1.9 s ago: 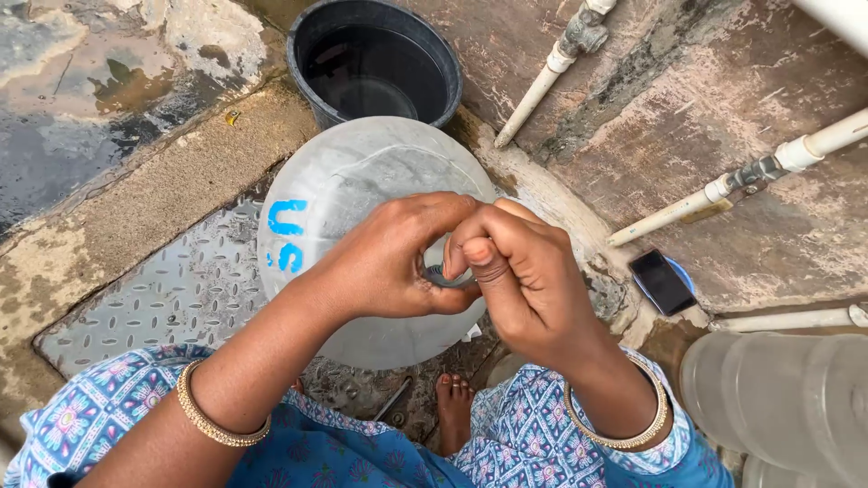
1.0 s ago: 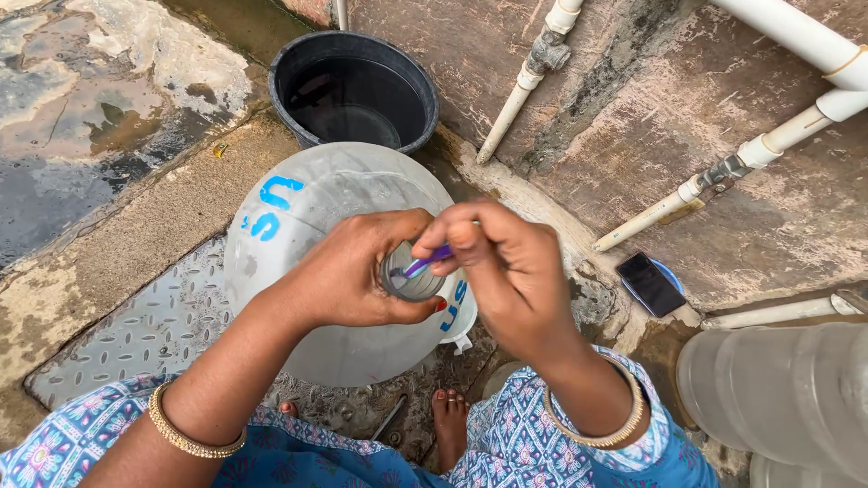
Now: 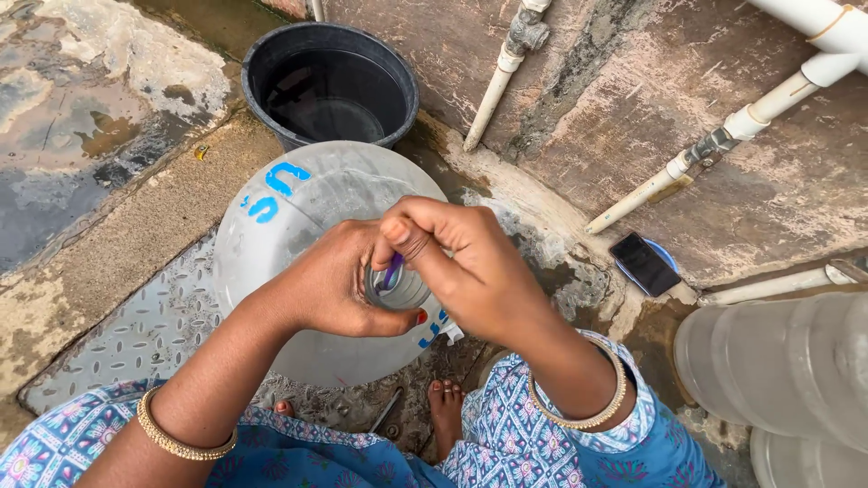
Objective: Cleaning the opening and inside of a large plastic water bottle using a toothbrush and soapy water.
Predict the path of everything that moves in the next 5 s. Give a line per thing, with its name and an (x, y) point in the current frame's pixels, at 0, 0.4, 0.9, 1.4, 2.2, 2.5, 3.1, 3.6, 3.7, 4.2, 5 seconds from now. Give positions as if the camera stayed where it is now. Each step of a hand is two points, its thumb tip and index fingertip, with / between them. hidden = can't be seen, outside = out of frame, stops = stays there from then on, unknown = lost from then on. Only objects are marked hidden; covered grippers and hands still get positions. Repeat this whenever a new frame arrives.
large translucent water bottle marked US: (339, 260) (335, 252) (331, 255) (330, 253) (334, 259) (332, 263) (323, 268) (322, 264) (325, 262) (326, 268) (309, 255)
purple and light blue toothbrush: (393, 267) (401, 245) (386, 273) (394, 274) (405, 264) (409, 255) (458, 266) (413, 266) (396, 260) (416, 270) (383, 249)
left hand: (407, 319)/(407, 266) (416, 269)/(393, 207) (419, 298)/(419, 228) (411, 294)/(414, 247) (421, 292)/(406, 247) (421, 295)/(406, 248) (425, 320)/(420, 263) (419, 304)/(394, 253) (419, 304)/(399, 254) (420, 304)/(408, 249) (398, 276)/(378, 217)
right hand: (403, 217)/(393, 249) (405, 204)/(389, 232) (375, 242)/(364, 248) (392, 246)/(373, 250) (438, 226)/(410, 247) (438, 211)/(409, 234) (489, 206)/(444, 244) (441, 204)/(416, 240) (408, 199)/(398, 235) (419, 204)/(410, 244) (386, 198)/(376, 227)

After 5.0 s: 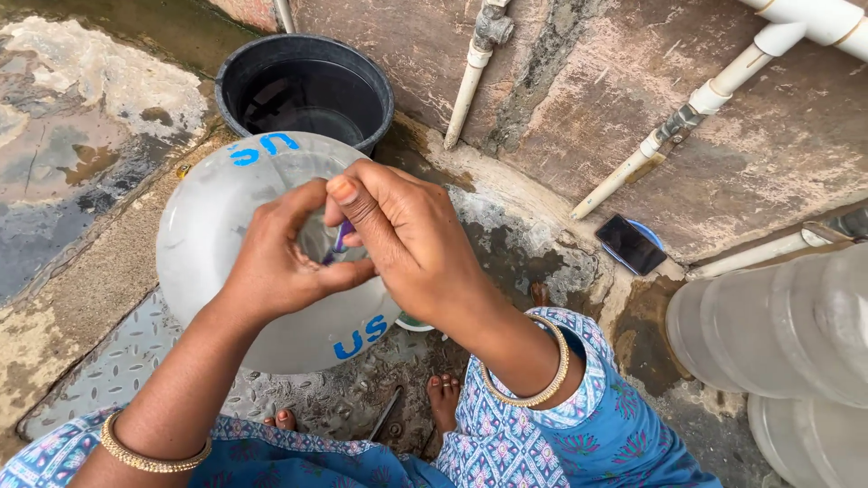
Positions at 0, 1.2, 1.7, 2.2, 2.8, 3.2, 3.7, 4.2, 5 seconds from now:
purple and light blue toothbrush: (342, 235) hidden (339, 255) (334, 266) (313, 267) hidden hidden hidden (305, 222)
left hand: (371, 264)/(345, 209) (347, 294)/(348, 244) (343, 282)/(345, 228) (346, 281)/(343, 228) (340, 275)/(343, 220) (328, 257)/(318, 216) (324, 227)/(336, 200) (312, 256)/(297, 221) (309, 261)/(300, 209)
right hand: (335, 184)/(335, 215) (302, 245)/(294, 236) (349, 231)/(328, 224) (340, 239)/(326, 238) (343, 248)/(329, 248) (247, 213)/(247, 214) (290, 247)/(270, 244) (261, 197)/(269, 214) (296, 168)/(285, 174)

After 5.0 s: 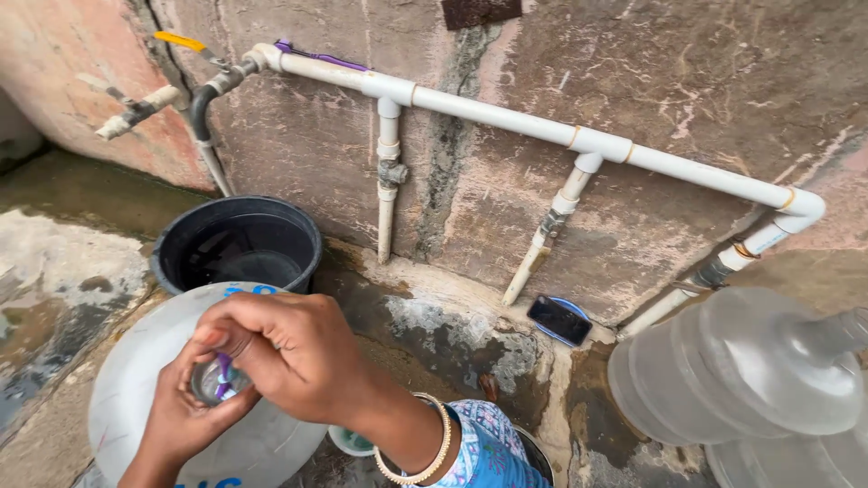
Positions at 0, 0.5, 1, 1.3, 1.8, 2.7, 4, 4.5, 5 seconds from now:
large translucent water bottle marked US: (210, 389) (218, 404) (213, 408) (208, 400) (213, 398) (221, 394) (223, 394) (229, 394) (225, 410)
purple and light blue toothbrush: (224, 369) (243, 356) (241, 372) (217, 352) (226, 360) (248, 379) (248, 374) (246, 379) (257, 398)
left hand: (253, 392)/(243, 347) (281, 394)/(255, 347) (274, 417)/(254, 340) (256, 391)/(239, 352) (263, 393)/(253, 363) (273, 394)/(257, 372) (277, 360)/(230, 342) (287, 367)/(229, 341) (277, 415)/(261, 358)
right hand: (214, 331)/(208, 335) (241, 315)/(238, 335) (233, 338)/(222, 351) (213, 361)/(206, 355) (220, 348)/(222, 358) (232, 357)/(230, 368) (226, 358)/(224, 362) (225, 361)/(229, 364) (225, 374)/(222, 376)

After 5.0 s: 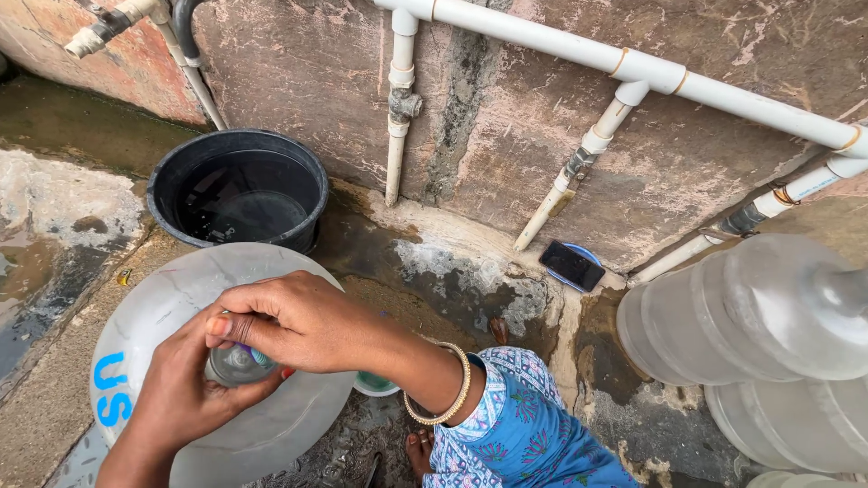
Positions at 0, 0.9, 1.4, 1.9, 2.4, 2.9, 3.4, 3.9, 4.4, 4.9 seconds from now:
large translucent water bottle marked US: (221, 363) (222, 353) (219, 358) (225, 353) (233, 345) (237, 348) (246, 344) (241, 344) (228, 359) (228, 361)
purple and light blue toothbrush: (255, 354) hidden hidden hidden (269, 340) hidden hidden hidden hidden (231, 365)
left hand: (279, 368)/(258, 308) (281, 343)/(264, 302) (287, 339)/(268, 312) (276, 344)/(257, 307) (277, 350)/(221, 309) (285, 361)/(253, 306) (282, 354)/(259, 325) (274, 347)/(256, 331) (304, 347)/(278, 294) (313, 348)/(258, 285)
right hand: (216, 329)/(214, 330) (189, 398)/(199, 382) (207, 354)/(214, 353) (198, 358)/(202, 359) (231, 313)/(230, 329) (226, 329)/(221, 338) (246, 344)/(239, 340) (244, 346)/(233, 339) (256, 351)/(259, 354) (241, 356)/(246, 358)

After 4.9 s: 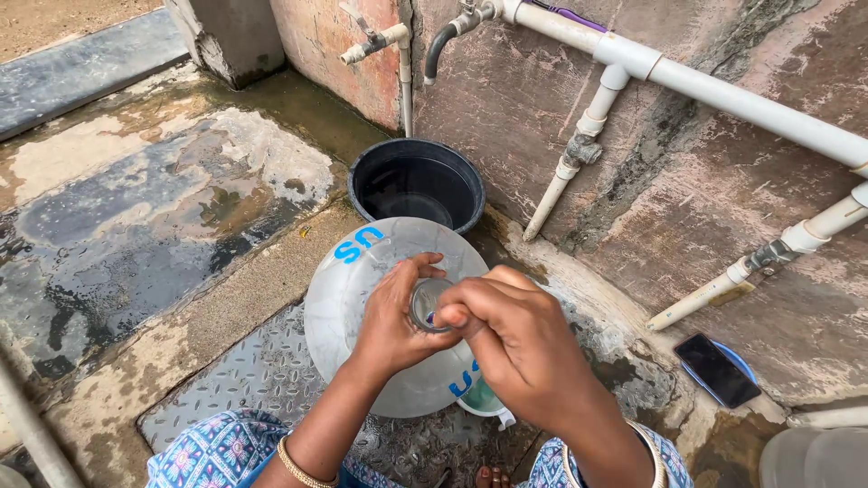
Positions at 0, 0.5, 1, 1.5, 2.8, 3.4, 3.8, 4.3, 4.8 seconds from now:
large translucent water bottle marked US: (401, 316) (397, 332) (401, 310) (409, 311) (406, 323) (404, 323) (401, 310) (384, 287) (383, 329)
purple and light blue toothbrush: (437, 317) (446, 318) hidden hidden hidden (455, 308) (463, 312) (472, 317) (480, 322)
left hand: (467, 334)/(444, 264) (465, 373)/(464, 270) (446, 338)/(444, 294) (448, 331)/(448, 299) (450, 350)/(444, 290) (466, 336)/(467, 293) (467, 337)/(463, 295) (453, 292)/(449, 281) (470, 343)/(463, 298)
right hand: (450, 313)/(446, 317) (447, 297)/(444, 301) (444, 315)/(436, 308) (423, 328)/(411, 326) (434, 304)/(427, 307) (454, 304)/(439, 312) (456, 302)/(452, 314) (454, 300)/(447, 306) (503, 293)/(486, 312)

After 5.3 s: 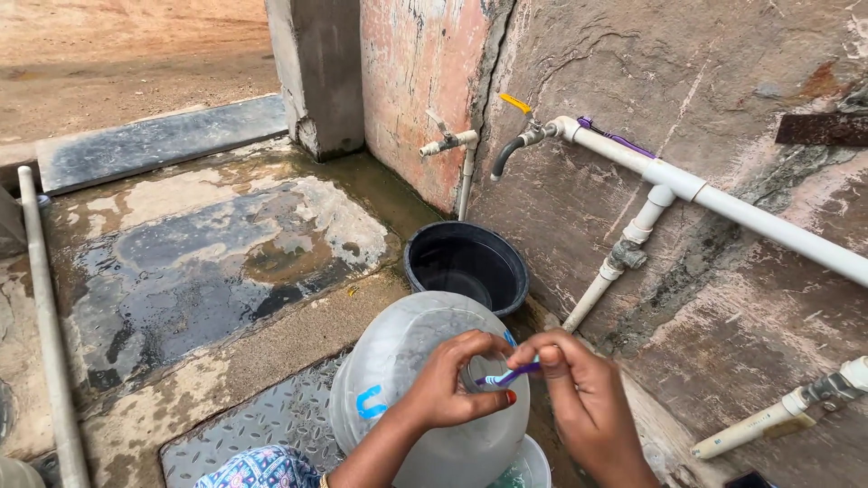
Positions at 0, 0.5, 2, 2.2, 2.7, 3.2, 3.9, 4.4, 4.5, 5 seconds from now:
large translucent water bottle marked US: (431, 389) (436, 393) (448, 377) (448, 373) (450, 373) (447, 374) (446, 378) (460, 367) stops
purple and light blue toothbrush: (515, 373) (502, 370) (512, 381) (545, 387) (504, 378) (484, 383) (509, 387) (504, 374) (503, 372) hidden
left hand: (508, 401)/(507, 357) (506, 404)/(502, 362) (486, 390)/(481, 361) (494, 395)/(494, 358) (499, 389)/(494, 364) (501, 393)/(495, 364) (498, 405)/(500, 371) (500, 395)/(491, 337) (492, 394)/(492, 337) (499, 405)/(488, 368)
right hand: (549, 346)/(525, 360) (520, 342)/(505, 359) (510, 356)/(501, 356) (545, 360)/(534, 373) (518, 351)/(510, 367) (493, 354)/(490, 366) (532, 352)/(526, 382) (495, 355)/(496, 366) (502, 351)/(503, 363) (496, 363)/(491, 364)

